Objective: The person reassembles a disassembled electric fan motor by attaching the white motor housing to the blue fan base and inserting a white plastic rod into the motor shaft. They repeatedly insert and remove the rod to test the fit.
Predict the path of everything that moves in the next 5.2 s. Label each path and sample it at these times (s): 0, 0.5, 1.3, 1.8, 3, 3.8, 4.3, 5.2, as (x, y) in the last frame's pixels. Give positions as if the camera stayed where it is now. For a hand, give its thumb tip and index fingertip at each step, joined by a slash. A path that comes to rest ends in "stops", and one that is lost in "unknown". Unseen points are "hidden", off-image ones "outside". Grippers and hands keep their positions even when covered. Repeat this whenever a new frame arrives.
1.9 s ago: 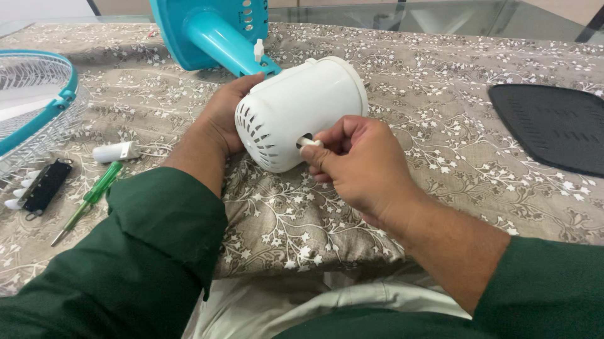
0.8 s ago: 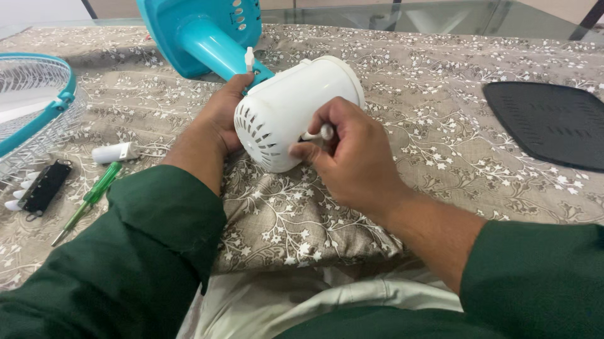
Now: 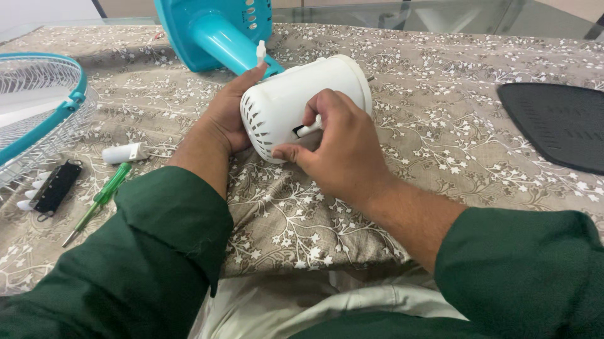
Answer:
fan body with white motor housing and blue base: (299, 98) (305, 103) (294, 106) (301, 103) (305, 108) stops
small white plastic rod: (310, 128) (313, 133) (306, 137) (302, 145) (302, 146) (305, 147) (304, 145) (298, 147)
left hand: (260, 60)/(290, 79) (261, 69)/(280, 81) (262, 68)/(277, 82) (261, 68)/(276, 81) (261, 69)/(275, 82) (257, 69)/(270, 79) (257, 68)/(272, 80) (267, 70)/(283, 85)
right hand: (272, 156)/(313, 123) (312, 134)/(318, 125) (314, 134)/(314, 134) (311, 159)/(310, 154) (304, 149)/(306, 162) (315, 141)/(306, 167) (310, 133)/(320, 167) (301, 146)/(301, 172)

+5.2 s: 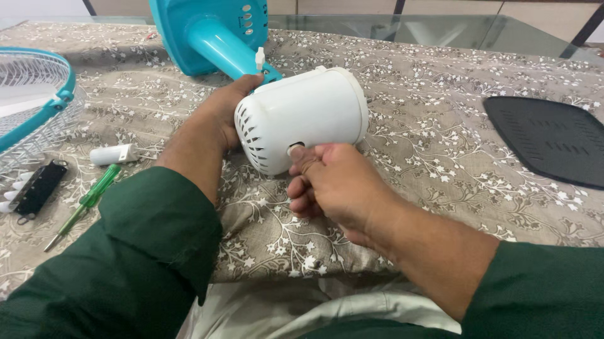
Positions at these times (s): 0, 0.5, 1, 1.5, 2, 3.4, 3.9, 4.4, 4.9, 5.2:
small white plastic rod: (293, 151) (295, 154) (293, 154) (293, 154) (299, 161) (306, 153) (303, 156) (299, 151) (297, 148) (300, 155)
left hand: (261, 73)/(277, 89) (260, 69)/(276, 84) (256, 64)/(279, 81) (258, 69)/(272, 82) (257, 66)/(268, 82) (254, 68)/(264, 80) (256, 68)/(265, 80) (256, 67)/(270, 81) stops
right hand: (296, 150)/(295, 176) (283, 160)/(295, 175) (300, 141)/(290, 175) (293, 152)/(295, 176) (288, 178)/(310, 173) (330, 130)/(312, 173) (301, 167)/(314, 162) (289, 156)/(298, 157) (304, 137)/(299, 164) (314, 138)/(291, 169)

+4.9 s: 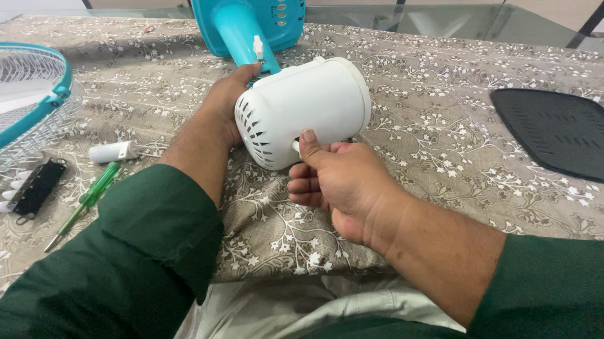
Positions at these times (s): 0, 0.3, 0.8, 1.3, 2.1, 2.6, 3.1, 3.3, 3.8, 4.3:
small white plastic rod: (296, 146) (300, 152) (299, 148) (299, 148) (300, 146) (275, 182) (271, 183) (271, 183) (271, 183) (228, 164)
left hand: (256, 62)/(270, 78) (256, 64)/(271, 76) (254, 65)/(268, 77) (254, 65)/(267, 79) (252, 66)/(267, 79) (254, 69)/(271, 83) (177, 47)/(170, 37) (179, 74)/(183, 75) (267, 197)/(249, 185) (224, 167)/(222, 177)
right hand: (303, 135)/(299, 162) (314, 135)/(291, 167) (306, 134)/(306, 153) (308, 125)/(303, 164) (307, 128)/(313, 147) (289, 186)/(305, 184) (351, 161)/(364, 162) (348, 165)/(363, 164) (350, 161)/(364, 160) (349, 156)/(362, 68)

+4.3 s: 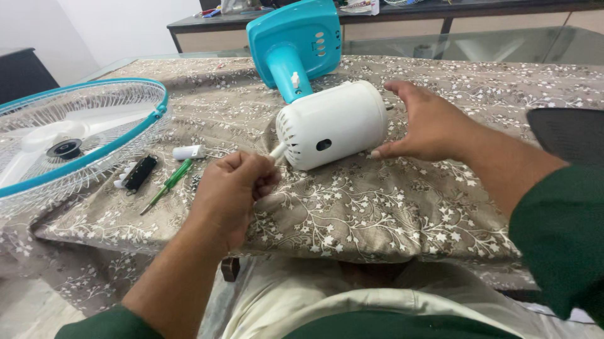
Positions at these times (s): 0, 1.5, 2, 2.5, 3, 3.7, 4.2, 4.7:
fan body with white motor housing and blue base: (330, 121) (274, 123) (292, 83) (360, 85) (352, 94) (331, 100) (333, 103) (342, 101)
small white plastic rod: (277, 153) (218, 113) (237, 55) (302, 47) (296, 67) (276, 87) (278, 93) (285, 89)
left hand: (274, 155)/(272, 164) (219, 123)/(237, 132) (236, 65)/(248, 70) (304, 66)/(317, 67) (301, 84)/(309, 90) (281, 102)/(289, 110) (274, 106)/(279, 119) (282, 96)/(280, 97)
right hand: (377, 158)/(392, 84) (343, 69)/(335, 105) (387, 45)/(324, 61) (446, 60)/(377, 57) (423, 69)/(366, 71) (391, 69)/(340, 88) (388, 78)/(344, 92) (397, 75)/(350, 88)

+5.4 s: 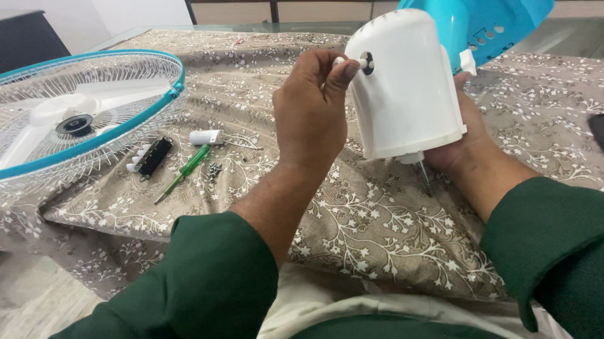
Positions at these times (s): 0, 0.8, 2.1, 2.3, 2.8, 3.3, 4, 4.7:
fan body with white motor housing and blue base: (405, 85) (405, 87) (402, 79) (401, 82) (383, 84) (387, 80) (384, 82) (389, 78)
small white plastic rod: (351, 63) (360, 67) (355, 59) (355, 60) (329, 72) (337, 63) stops
left hand: (354, 58)/(342, 63) (351, 56)/(343, 73) (344, 59)/(337, 50) (347, 56)/(336, 56) (319, 69)/(319, 64) (319, 54)/(326, 54) (317, 51)/(333, 60) (325, 61)/(328, 51)
right hand: (464, 69)/(406, 66) (467, 72)/(406, 74) (465, 70)/(402, 76) (463, 72)/(399, 82) (438, 64)/(387, 80) (454, 61)/(393, 75) (452, 63)/(393, 78) (446, 61)/(394, 75)

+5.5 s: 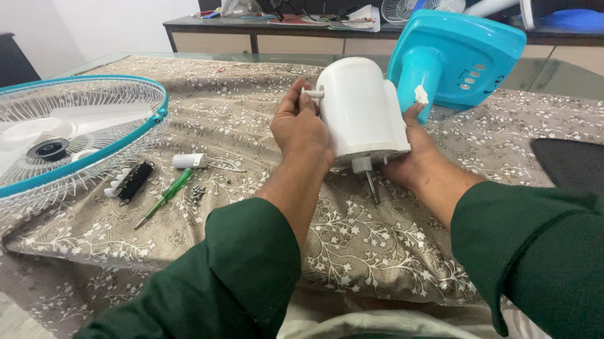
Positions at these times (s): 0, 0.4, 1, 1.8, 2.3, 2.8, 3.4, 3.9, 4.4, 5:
left hand: (304, 92)/(306, 77) (297, 86)/(305, 99) (303, 88)/(295, 76) (308, 104)/(307, 100) (308, 93)/(307, 97) (301, 76)/(309, 112) (291, 87)/(300, 114) (310, 110)/(309, 94) (306, 108)/(300, 102) (315, 107)/(310, 99)

